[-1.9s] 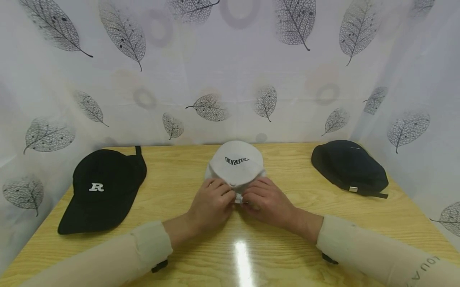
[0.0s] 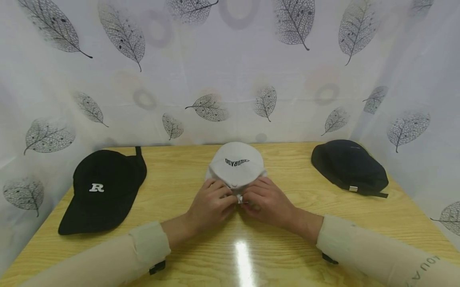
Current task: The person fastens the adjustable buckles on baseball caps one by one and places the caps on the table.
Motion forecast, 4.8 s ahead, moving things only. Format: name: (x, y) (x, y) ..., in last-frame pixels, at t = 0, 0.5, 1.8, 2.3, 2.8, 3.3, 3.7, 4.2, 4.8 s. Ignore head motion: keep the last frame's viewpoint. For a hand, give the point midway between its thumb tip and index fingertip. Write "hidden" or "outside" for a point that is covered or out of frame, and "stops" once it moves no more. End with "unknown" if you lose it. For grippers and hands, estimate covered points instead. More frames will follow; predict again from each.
right hand: (243, 204) (243, 206) (246, 207) (243, 208) (245, 205) (246, 206) (250, 204) (252, 204) (256, 202)

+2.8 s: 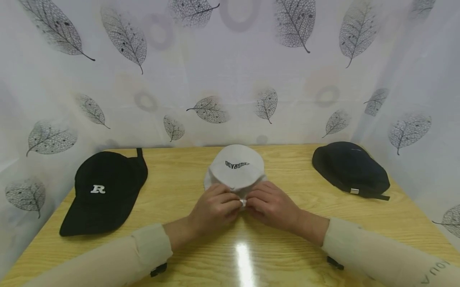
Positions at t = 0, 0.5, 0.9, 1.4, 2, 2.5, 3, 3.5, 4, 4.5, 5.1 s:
right hand: (246, 207) (247, 208) (251, 206) (253, 206) (256, 204) (258, 204) (263, 202) (262, 202) (250, 209) (245, 208) (247, 206)

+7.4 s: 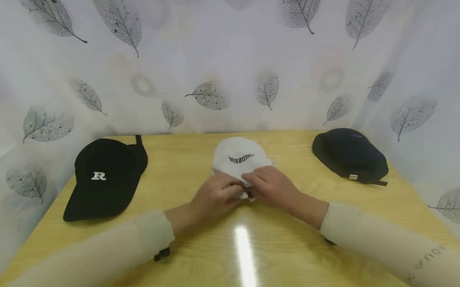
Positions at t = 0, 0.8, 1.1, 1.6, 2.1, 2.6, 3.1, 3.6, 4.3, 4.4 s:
white Colorado baseball cap: (241, 164) (272, 167) (289, 161) (297, 157) stops
black baseball cap with white R: (106, 178) (106, 178) (106, 178) (99, 178) (100, 176) (132, 171) (150, 169) (174, 171) (201, 180) (203, 181)
left hand: (243, 198) (173, 183) (142, 176) (114, 177) (110, 177) (136, 173) (151, 171) (171, 176) (191, 184) (193, 185)
right hand: (247, 184) (284, 186) (297, 179) (304, 174) (293, 165) (288, 166) (288, 167) (288, 167) (284, 169) (281, 173)

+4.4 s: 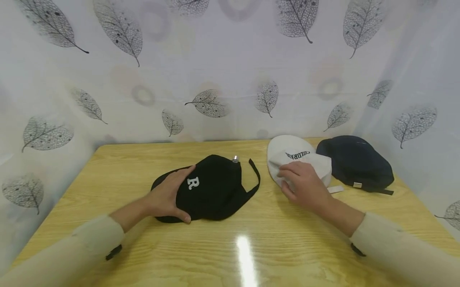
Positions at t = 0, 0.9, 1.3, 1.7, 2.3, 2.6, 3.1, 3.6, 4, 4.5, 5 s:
black baseball cap with white R: (203, 188) (214, 201) (216, 198) (217, 192) (219, 189) (220, 188) (218, 188) (216, 185) (216, 184) (214, 183) (212, 183)
left hand: (193, 193) (200, 198) (202, 191) (202, 178) (210, 173) (223, 186) (243, 228) (239, 217) (236, 221) (234, 219) (231, 222)
right hand: (281, 179) (270, 206) (268, 211) (269, 212) (261, 216) (258, 219) (250, 218) (252, 213) (253, 210) (251, 211) (246, 214)

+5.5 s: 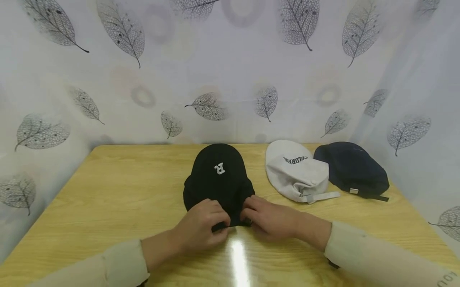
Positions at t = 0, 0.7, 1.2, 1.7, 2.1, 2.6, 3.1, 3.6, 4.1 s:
left hand: (228, 229) (227, 227) (226, 229) (228, 227) (229, 222) (230, 220) (229, 217) (229, 216) (230, 213)
right hand: (246, 224) (246, 224) (247, 218) (249, 214) (245, 214) stops

